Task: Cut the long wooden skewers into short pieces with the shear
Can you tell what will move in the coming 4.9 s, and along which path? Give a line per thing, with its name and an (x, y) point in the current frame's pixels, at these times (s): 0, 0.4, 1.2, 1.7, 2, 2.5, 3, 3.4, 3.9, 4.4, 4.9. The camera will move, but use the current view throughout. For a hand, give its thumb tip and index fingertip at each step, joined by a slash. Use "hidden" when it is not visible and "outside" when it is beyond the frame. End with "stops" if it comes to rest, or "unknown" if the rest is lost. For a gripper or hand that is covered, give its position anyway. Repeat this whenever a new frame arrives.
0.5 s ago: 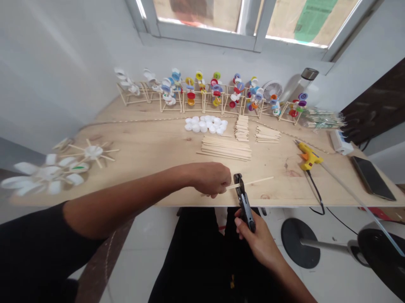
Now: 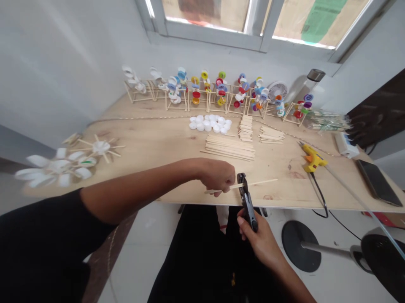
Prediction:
black hand shear: (247, 202) (247, 202) (247, 203) (249, 204) (249, 204) (248, 204) (246, 206) (246, 207) (246, 205) (247, 209) (247, 213)
long wooden skewer: (242, 186) (240, 186) (243, 187) (249, 186) (250, 188) (250, 187) (250, 188) (251, 187) (250, 187) (255, 192) (258, 197)
short wooden measuring stick: (223, 189) (222, 189) (225, 190) (239, 187) (235, 178) (244, 187) (245, 192) (246, 194) (245, 193) (244, 202) (243, 202)
left hand: (226, 191)/(221, 193) (225, 191)/(221, 193) (227, 192)/(223, 194) (236, 188)/(224, 197) (229, 182)/(222, 189) (238, 190)/(239, 192) (238, 191)/(239, 191) (238, 189)/(239, 191) (235, 192)/(240, 191) (241, 193)/(242, 190) (240, 197)/(242, 201)
right hand: (238, 219)/(238, 220) (238, 218)/(239, 223) (239, 218)/(241, 225) (241, 215)/(243, 224) (242, 216)/(244, 224) (242, 217)/(243, 225) (239, 217)/(242, 223) (238, 213)/(238, 221) (240, 217)/(240, 224) (245, 223)/(244, 223) (247, 226)/(247, 225)

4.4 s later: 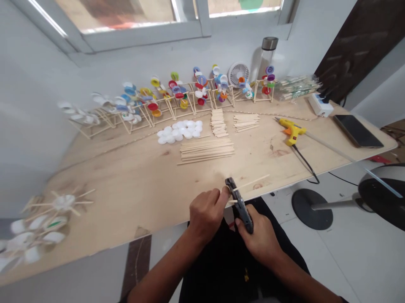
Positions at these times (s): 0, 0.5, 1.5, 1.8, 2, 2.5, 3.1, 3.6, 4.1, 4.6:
long wooden skewer: (239, 189) (241, 193) (234, 193) (235, 192) (234, 192) (234, 192) (233, 190) (233, 189) (233, 194) (231, 193)
short wooden measuring stick: (230, 203) (228, 205) (225, 201) (226, 203) (228, 204) (226, 199) (220, 194) (227, 201) (219, 198) (218, 195)
left hand: (225, 195)/(226, 191) (223, 201)/(228, 203) (218, 202)/(222, 200) (217, 202)/(222, 202) (219, 199)/(222, 197) (220, 202)/(224, 199) (225, 195)/(226, 207) (219, 200)/(223, 192) (225, 201)/(226, 212) (224, 198)/(226, 208)
right hand: (240, 220)/(240, 220) (243, 223)/(243, 222) (236, 224)/(238, 229) (234, 222)/(233, 224) (234, 222)/(233, 225) (236, 225)/(237, 227) (236, 223)/(235, 226) (234, 222)/(233, 224) (238, 229)/(237, 227) (236, 226)/(235, 226)

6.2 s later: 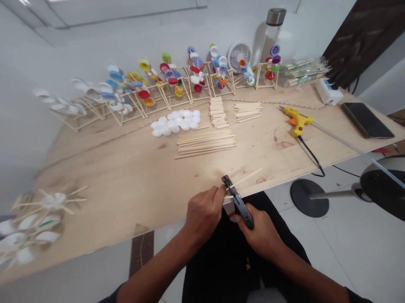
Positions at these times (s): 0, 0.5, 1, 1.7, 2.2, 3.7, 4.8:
black hand shear: (238, 202) (239, 206) (238, 202) (237, 206) (235, 203) (252, 208) (260, 212)
long wooden skewer: (234, 185) (236, 188) (233, 186) (233, 190) (231, 187) (233, 160) (231, 171)
short wooden measuring stick: (228, 198) (218, 192) (225, 193) (217, 194) (222, 194) hidden hidden
left hand: (220, 196)/(225, 189) (227, 196)/(230, 208) (221, 195)/(224, 193) (224, 197)/(223, 210) (219, 197)/(222, 198) (234, 159)/(230, 163) (223, 171)/(220, 174)
right hand: (238, 217)/(238, 219) (241, 223)/(239, 221) (238, 217)/(239, 221) (238, 223)/(235, 222) (235, 220)/(235, 219) (248, 226)/(250, 231) (257, 231)/(261, 236)

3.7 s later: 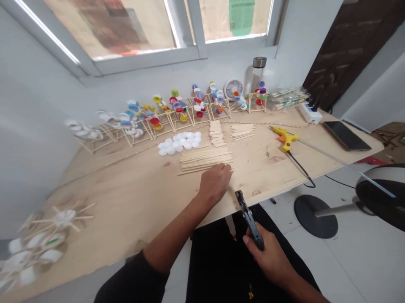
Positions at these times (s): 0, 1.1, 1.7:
black hand shear: (249, 219) (257, 224) (257, 224)
long wooden skewer: (229, 173) (228, 184) (230, 184)
left hand: (231, 173)/(227, 176) (221, 184)/(218, 187) (227, 187)/(226, 189)
right hand: (246, 237)/(249, 243) (255, 243)/(259, 248) (254, 244)/(259, 250)

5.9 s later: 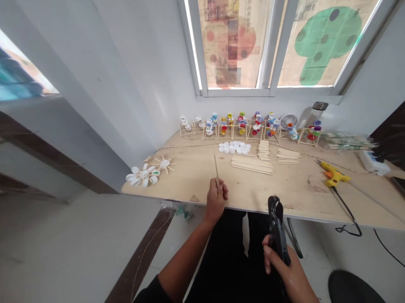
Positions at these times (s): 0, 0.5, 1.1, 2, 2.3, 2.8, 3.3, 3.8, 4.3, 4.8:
black hand shear: (278, 230) (260, 169) (237, 166) (284, 191) (280, 200) (271, 206) (268, 210) stops
long wooden skewer: (217, 173) (244, 169) (244, 162) (240, 170) (245, 169) (249, 170) (258, 186) (262, 187) (259, 190) (259, 190)
left hand: (223, 185)/(224, 185) (246, 182)/(247, 185) (238, 179)/(243, 180) (242, 178)/(241, 184) (243, 178)/(241, 184) (246, 185)/(239, 191) (246, 192)/(241, 195) (245, 192)/(243, 191) (245, 196)/(245, 193) (245, 195)/(244, 192)
right hand: (264, 243)/(262, 245) (253, 183)/(252, 177) (243, 175)/(241, 171) (269, 198)/(269, 204) (268, 208)/(267, 208) (264, 216)/(262, 213) (261, 222)/(260, 218) (261, 222)/(259, 220) (260, 222)/(259, 221) (260, 224)/(261, 228)

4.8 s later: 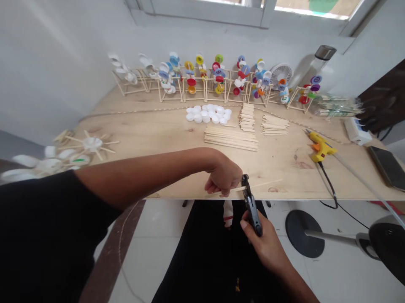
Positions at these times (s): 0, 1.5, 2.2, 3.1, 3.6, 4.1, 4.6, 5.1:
black hand shear: (251, 205) (252, 205) (252, 204) (251, 212) (250, 214) (246, 208) (247, 206) (244, 210)
short wooden measuring stick: (225, 192) (240, 185) (239, 197) (247, 206) (248, 210) (244, 208) (243, 205) (235, 201)
long wooden skewer: (245, 188) (253, 189) (252, 189) (252, 195) (252, 198) (248, 192) (248, 190) (247, 193)
left hand: (224, 195)/(223, 194) (232, 187)/(223, 192) (236, 184)/(234, 185) (240, 203)/(238, 205) (238, 205)/(237, 207) (233, 199)/(234, 202) (234, 196)/(233, 194) (230, 200)/(232, 202)
right hand: (243, 222)/(243, 225) (243, 218)/(246, 227) (243, 217)/(246, 226) (241, 225)/(244, 233) (239, 225)/(241, 233) (236, 218)/(238, 228) stops

